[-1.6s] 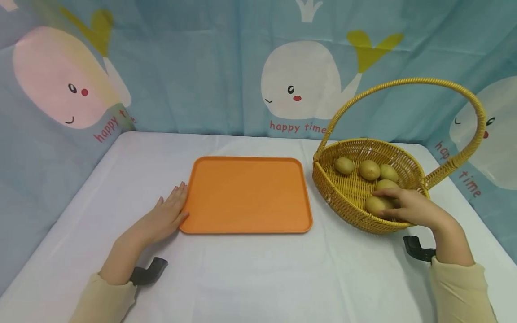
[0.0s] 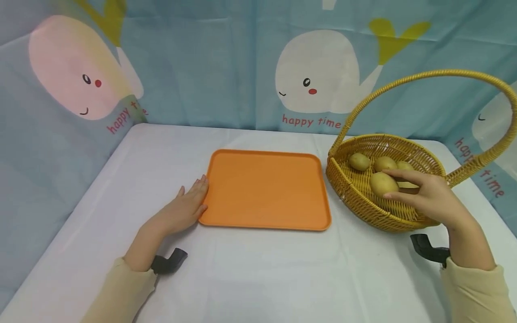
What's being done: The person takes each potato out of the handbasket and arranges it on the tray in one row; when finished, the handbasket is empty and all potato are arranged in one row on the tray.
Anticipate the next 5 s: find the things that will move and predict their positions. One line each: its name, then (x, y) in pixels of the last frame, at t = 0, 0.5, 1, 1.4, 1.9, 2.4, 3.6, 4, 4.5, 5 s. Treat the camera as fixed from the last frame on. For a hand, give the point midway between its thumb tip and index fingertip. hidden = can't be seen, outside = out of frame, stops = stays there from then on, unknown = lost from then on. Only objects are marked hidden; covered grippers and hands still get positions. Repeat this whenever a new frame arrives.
yellow potato: (384, 186) (359, 173) (311, 167) (273, 160) (243, 158) (227, 162) (221, 162) stops
right hand: (383, 185) (357, 173) (306, 166) (266, 159) (235, 156) (218, 159) (219, 161) (222, 158) (236, 151) (272, 145)

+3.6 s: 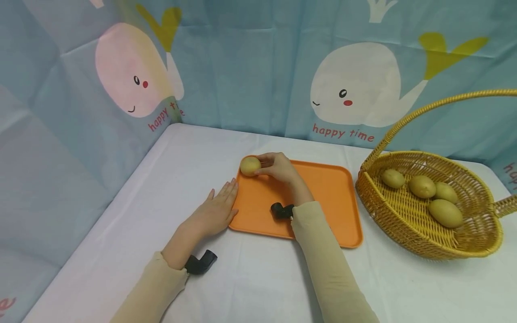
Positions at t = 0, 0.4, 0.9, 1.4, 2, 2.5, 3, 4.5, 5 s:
right hand: (249, 165) (253, 162) (267, 156) (305, 153) (372, 156) (413, 147) (409, 151) (388, 172) (386, 175)

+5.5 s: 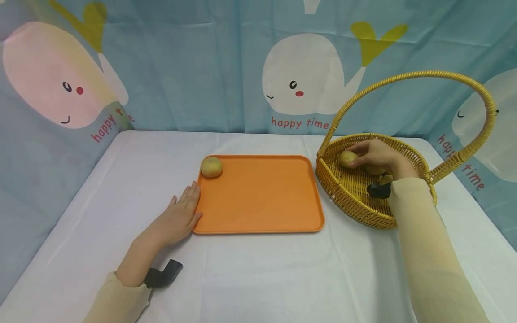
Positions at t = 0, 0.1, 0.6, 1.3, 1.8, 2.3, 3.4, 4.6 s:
small yellow potato: (349, 160) (351, 153) (354, 137) (349, 139) (310, 148) (262, 153) (236, 167) (230, 165)
right hand: (343, 157) (346, 152) (349, 134) (344, 137) (305, 147) (256, 152) (234, 164) (230, 166)

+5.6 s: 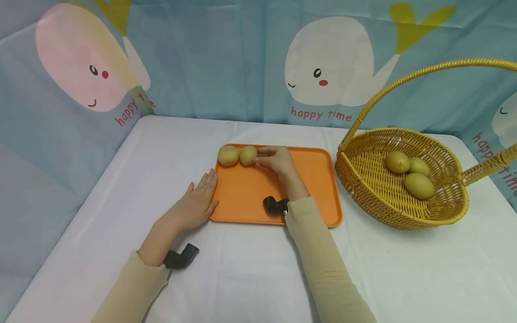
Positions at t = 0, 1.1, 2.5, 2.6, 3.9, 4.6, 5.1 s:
oval yellow potato: (419, 186) (419, 186) (419, 186) (419, 186) (412, 193) (407, 199) (405, 197)
right hand: (250, 155) (297, 147) (421, 168) (420, 168) (399, 182) (398, 197) (397, 196)

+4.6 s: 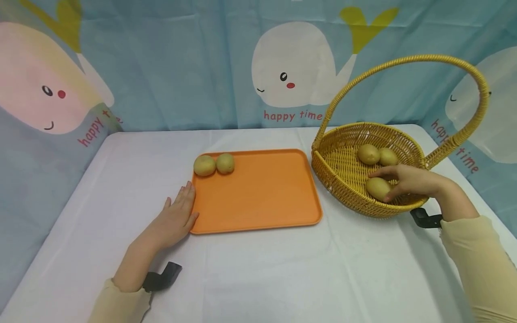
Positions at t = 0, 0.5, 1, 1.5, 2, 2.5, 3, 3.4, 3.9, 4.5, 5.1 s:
oval yellow potato: (379, 189) (377, 188) (377, 181) (373, 174) (362, 168) (331, 164) (288, 163) (258, 156) (241, 158) (247, 164) (244, 164)
right hand: (371, 188) (370, 188) (371, 181) (369, 174) (357, 168) (325, 163) (282, 163) (251, 156) (233, 156) (242, 162) (239, 161)

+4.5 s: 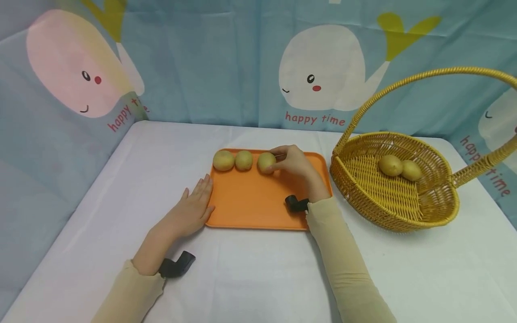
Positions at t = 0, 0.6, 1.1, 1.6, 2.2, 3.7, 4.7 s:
right hand: (262, 161) (258, 159) (259, 159) (260, 158) (268, 144) (393, 138) (393, 146)

